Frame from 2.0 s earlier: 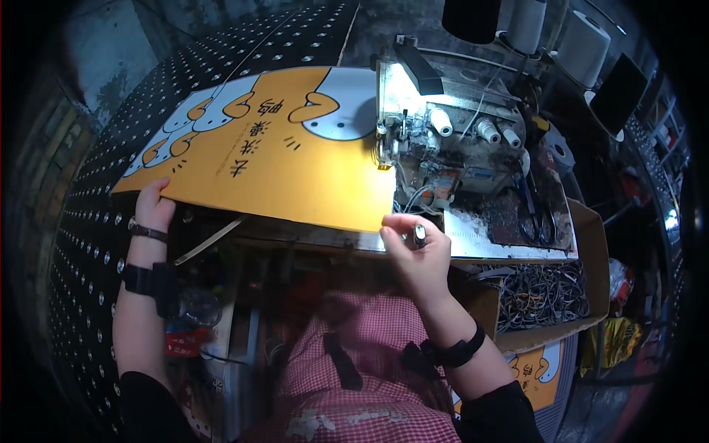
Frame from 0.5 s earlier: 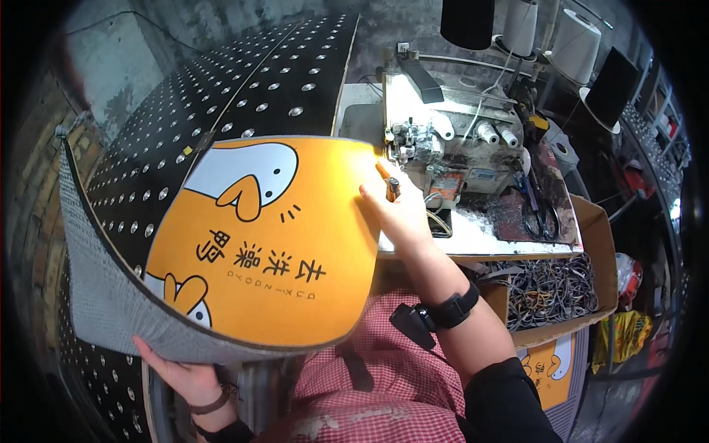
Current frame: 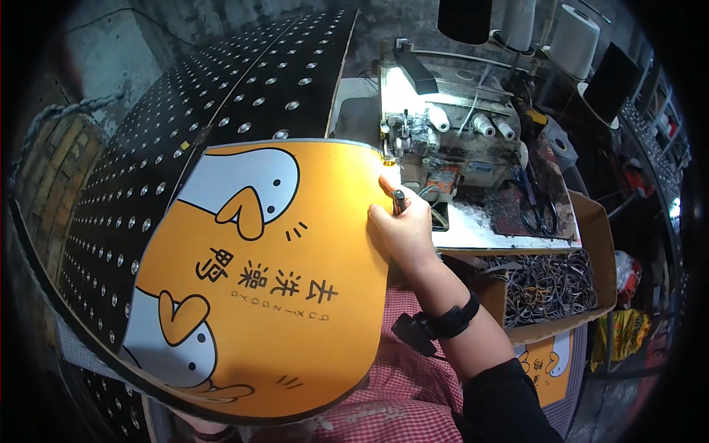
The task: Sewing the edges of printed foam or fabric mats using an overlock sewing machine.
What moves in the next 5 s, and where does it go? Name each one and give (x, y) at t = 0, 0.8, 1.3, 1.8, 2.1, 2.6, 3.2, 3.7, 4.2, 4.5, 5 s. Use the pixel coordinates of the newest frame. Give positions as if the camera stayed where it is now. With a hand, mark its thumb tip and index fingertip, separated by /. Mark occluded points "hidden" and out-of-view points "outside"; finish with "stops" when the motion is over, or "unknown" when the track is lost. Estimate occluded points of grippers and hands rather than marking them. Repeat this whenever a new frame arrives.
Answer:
orange duck-print mat: (241, 310) (287, 229) (298, 179) (300, 136) (305, 115) (309, 90) (285, 98) stops
small black and red lighter: (398, 202) (413, 259) (412, 284) (418, 288) (424, 278) (429, 272) (403, 257) (370, 180) (358, 174) (358, 174) (349, 171)
left hand: (140, 396)/(155, 340) (147, 357)/(154, 313) (167, 286)/(172, 264) (192, 214)/(189, 198) (208, 178)/(203, 165) (228, 128)/(223, 122) (184, 141)/(169, 134) (330, 143)/(339, 138) (335, 152)/(335, 146) (336, 151)/(334, 145) (331, 147)/(332, 142)
right hand: (376, 206)/(384, 181) (385, 256)/(394, 226) (382, 277)/(388, 249) (388, 277)/(391, 251) (398, 262)/(397, 242) (404, 260)/(403, 241) (387, 260)/(388, 249) (376, 165)/(357, 192) (364, 162)/(351, 186) (365, 158)/(350, 185) (359, 152)/(342, 184)

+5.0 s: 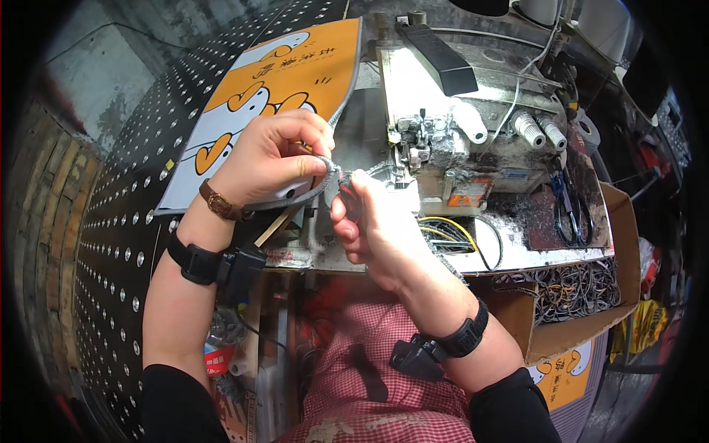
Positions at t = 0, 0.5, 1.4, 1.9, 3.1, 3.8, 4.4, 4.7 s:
orange duck-print mat: (263, 100) (235, 131) (485, 173) (564, 368) (528, 367) (506, 374) stops
small black and red lighter: (349, 197) (274, 229) hidden (558, 436) (529, 422) hidden hidden hidden
left hand: (322, 169)/(323, 161) (218, 220)/(220, 203) (202, 407)/(176, 375) (488, 430)/(503, 416) (326, 336)/(330, 323) (481, 312)/(487, 302) unknown
right hand: (360, 170)/(341, 216) (267, 236)/(287, 206) unknown

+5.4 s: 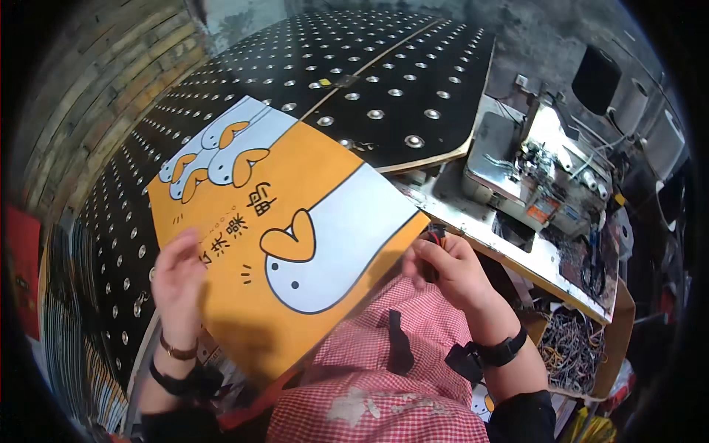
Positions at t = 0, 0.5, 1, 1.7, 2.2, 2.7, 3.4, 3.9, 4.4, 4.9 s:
orange duck-print mat: (264, 227) (244, 230) (253, 228) (322, 236) (344, 211) (360, 186) (407, 135) (412, 106) (394, 126) (363, 189)
small black and red lighter: (432, 249) (348, 308) (384, 276) (498, 233) (511, 225) (501, 260) (513, 264) (514, 216) (389, 210) (527, 202)
left hand: (200, 265)/(194, 239) (326, 312)/(323, 293) (320, 320)/(314, 314) (167, 288)/(192, 258) (200, 220)/(210, 207) (222, 191)/(231, 183) (282, 119)/(287, 116) (320, 86)/(322, 85) (325, 156)/(309, 122) (235, 206)/(255, 195)
right hand: (418, 242)/(410, 254) (336, 329)/(327, 333) (368, 288)/(361, 283) (481, 225)/(468, 223) (497, 216)/(486, 216) (482, 250)/(482, 242) (491, 252)/(494, 245) (509, 211)/(512, 200) (393, 206)/(406, 161) (510, 184)/(517, 178)

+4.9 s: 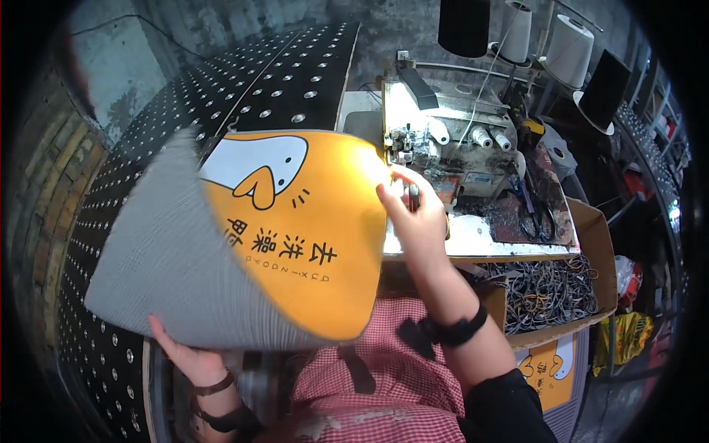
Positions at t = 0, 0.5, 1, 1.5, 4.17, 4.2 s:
orange duck-print mat: (238, 260) (250, 312) (275, 255) (295, 227) (241, 253) (242, 256)
small black and red lighter: (412, 197) (402, 213) (408, 282) (415, 233) (404, 200) (404, 204)
left hand: (147, 319)/(164, 297) (141, 376)/(151, 339) (165, 330)/(188, 296) (137, 334)/(151, 304) (166, 326)/(164, 307) (165, 329)/(162, 311)
right hand: (383, 189)/(394, 176) (382, 218)/(390, 192) (384, 277)/(391, 244) (391, 231)/(399, 207) (375, 203)/(381, 182) (376, 209)/(383, 185)

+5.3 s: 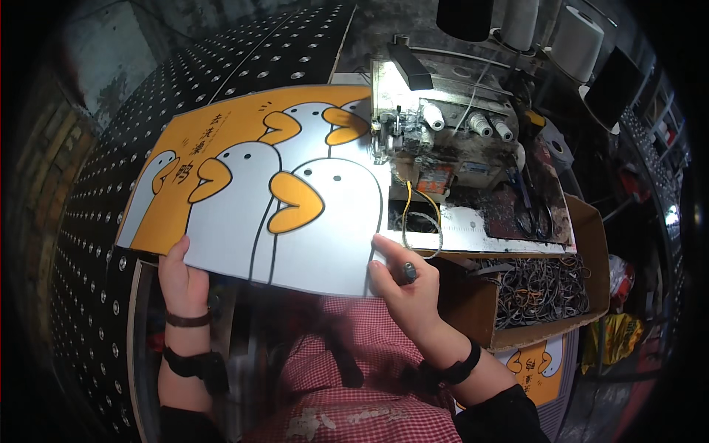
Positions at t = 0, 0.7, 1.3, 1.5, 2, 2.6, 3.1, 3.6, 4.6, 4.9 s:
orange duck-print mat: (249, 179) (270, 113) (193, 164) (198, 226) (215, 287) (231, 281) (252, 240) (274, 186) (293, 104) (299, 88)
small black and red lighter: (408, 271) (399, 204) (209, 280) (283, 282) (375, 188) (393, 198) (395, 269) (392, 292) (414, 287) (415, 285)
left hand: (182, 235)/(181, 217) (219, 141)/(217, 130) (117, 295)/(119, 231) (93, 285)/(129, 246) (119, 333)/(134, 307) (143, 351)/(159, 312) (168, 339)/(178, 292) (145, 294)/(156, 269) (203, 152)/(201, 142) (217, 123)/(217, 117)
right hand: (373, 267)/(378, 240) (384, 194)/(387, 179) (200, 262)/(198, 228) (243, 290)/(267, 292) (349, 192)/(366, 165) (374, 203)/(379, 180) (369, 266)/(379, 229) (364, 286)/(376, 248) (389, 272)/(388, 247) (390, 271)/(391, 248)

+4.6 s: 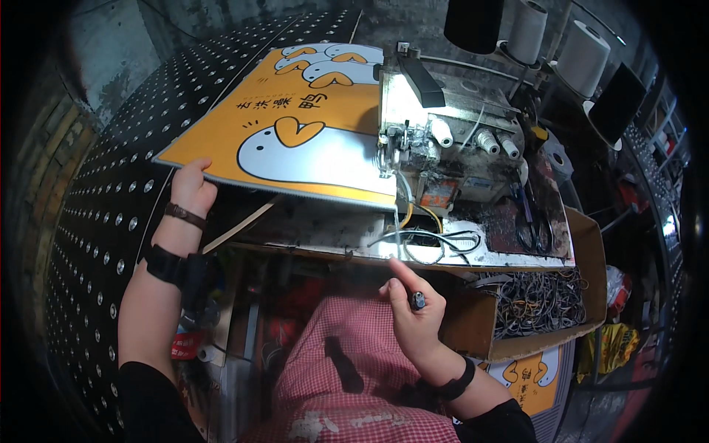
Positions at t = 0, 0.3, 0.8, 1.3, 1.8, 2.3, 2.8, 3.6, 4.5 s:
orange duck-print mat: (299, 111) (306, 95) (280, 103) (275, 98) (285, 98) (285, 100) (270, 99) (112, 290) (140, 286)
small black and red lighter: (417, 300) (418, 298) (408, 296) (366, 210) (349, 189) (343, 188) (332, 155) (282, 217) (257, 366)
left hand: (206, 155)/(205, 145) (222, 126)/(222, 120) (182, 144)/(181, 140) (327, 147)/(341, 147) (327, 162)/(326, 155) (322, 160)/(324, 154) (309, 147)/(306, 137) (134, 357)/(133, 341) (178, 362)/(174, 334)
right hand: (392, 285)/(392, 260) (393, 284)/(394, 261) (383, 283)/(380, 271) (364, 208)/(348, 208) (356, 173)/(338, 198) (352, 169)/(332, 198) (324, 164)/(330, 158) (227, 208)/(238, 193) (247, 341)/(244, 366)

